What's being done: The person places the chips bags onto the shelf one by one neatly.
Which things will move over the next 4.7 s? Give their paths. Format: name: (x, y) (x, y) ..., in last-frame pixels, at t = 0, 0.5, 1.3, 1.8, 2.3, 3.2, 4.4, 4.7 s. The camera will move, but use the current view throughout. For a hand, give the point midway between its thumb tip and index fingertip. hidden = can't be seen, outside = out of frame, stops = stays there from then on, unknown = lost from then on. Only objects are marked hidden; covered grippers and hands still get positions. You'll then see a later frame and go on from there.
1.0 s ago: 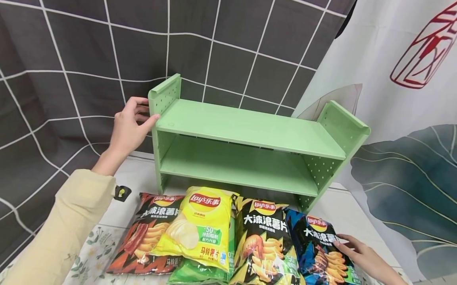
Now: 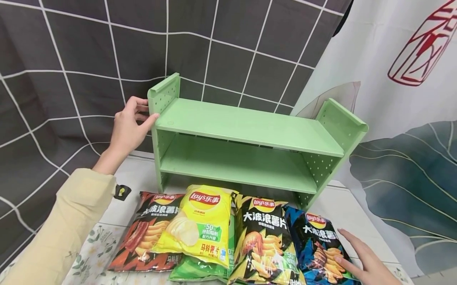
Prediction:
black and blue chips bag: (321, 249) (321, 249) (320, 248) (320, 246) (321, 243) (332, 234) (325, 211) (307, 186)
right hand: (340, 244) (329, 264) (319, 267) (320, 265) (331, 258) (348, 253) (346, 235) (331, 206)

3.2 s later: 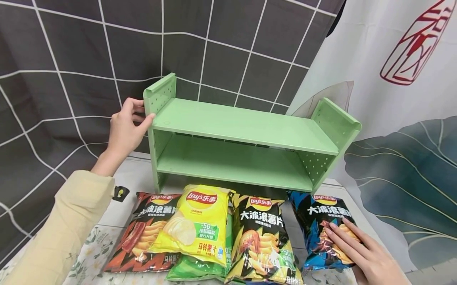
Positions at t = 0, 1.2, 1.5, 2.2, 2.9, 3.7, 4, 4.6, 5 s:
black and blue chips bag: (327, 231) (319, 207) (302, 183) (262, 136) (238, 124) (213, 114) (205, 110) (195, 107) (190, 105)
right hand: (343, 249) (341, 231) (326, 203) (284, 142) (250, 132) (219, 127) (210, 123) (199, 119) (195, 118)

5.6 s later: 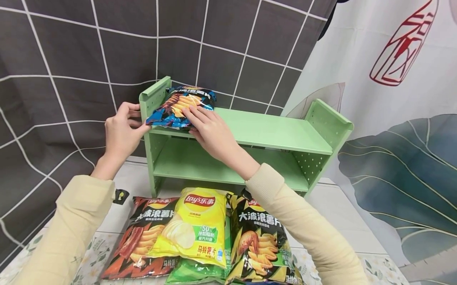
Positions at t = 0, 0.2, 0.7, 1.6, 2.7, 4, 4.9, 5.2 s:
black and yellow chips bag: (260, 239) (260, 239) (260, 239) (260, 239) (259, 239) (260, 238) (263, 234) (266, 231)
right hand: (188, 120) (187, 120) (190, 126) (217, 174) (252, 241) (254, 267) (276, 243) (280, 239)

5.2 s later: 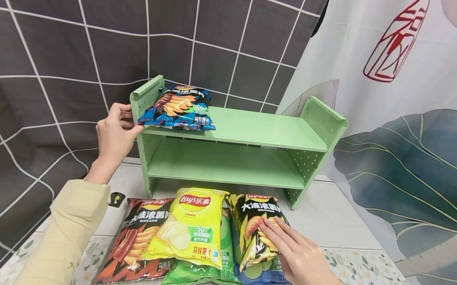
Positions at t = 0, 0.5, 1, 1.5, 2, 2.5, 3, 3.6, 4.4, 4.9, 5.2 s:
black and yellow chips bag: (261, 230) (265, 226) (271, 219) (283, 202) (271, 175) (265, 157) (263, 145) (256, 141) (251, 136) (248, 132) (246, 130)
right hand: (275, 238) (283, 236) (293, 235) (308, 222) (298, 195) (294, 172) (287, 157) (273, 150) (266, 145) (259, 148) (256, 148)

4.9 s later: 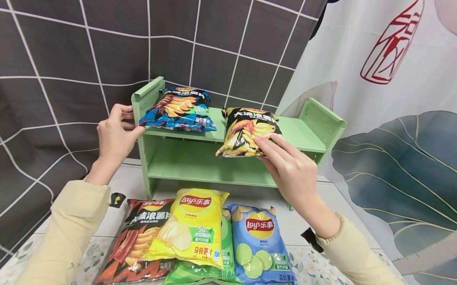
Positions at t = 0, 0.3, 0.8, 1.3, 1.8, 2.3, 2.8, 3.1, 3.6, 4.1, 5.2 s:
black and yellow chips bag: (249, 132) (247, 131) (246, 129) (244, 125) (244, 121) (243, 118) stops
right hand: (260, 148) (257, 148) (257, 146) (256, 143) (256, 136) (256, 133) (257, 129) (257, 127) (256, 130) (255, 136) (209, 207)

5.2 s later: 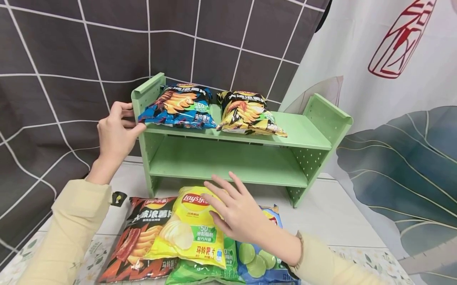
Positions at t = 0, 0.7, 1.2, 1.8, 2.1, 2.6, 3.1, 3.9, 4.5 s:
yellow chips bag: (193, 225) (193, 224) (194, 224) (197, 220) (198, 215) (197, 212) (197, 211) (205, 210) (210, 212)
right hand: (208, 206) (188, 245) (186, 259) (196, 248) (194, 240) (195, 232) (198, 225) (210, 217) (223, 217)

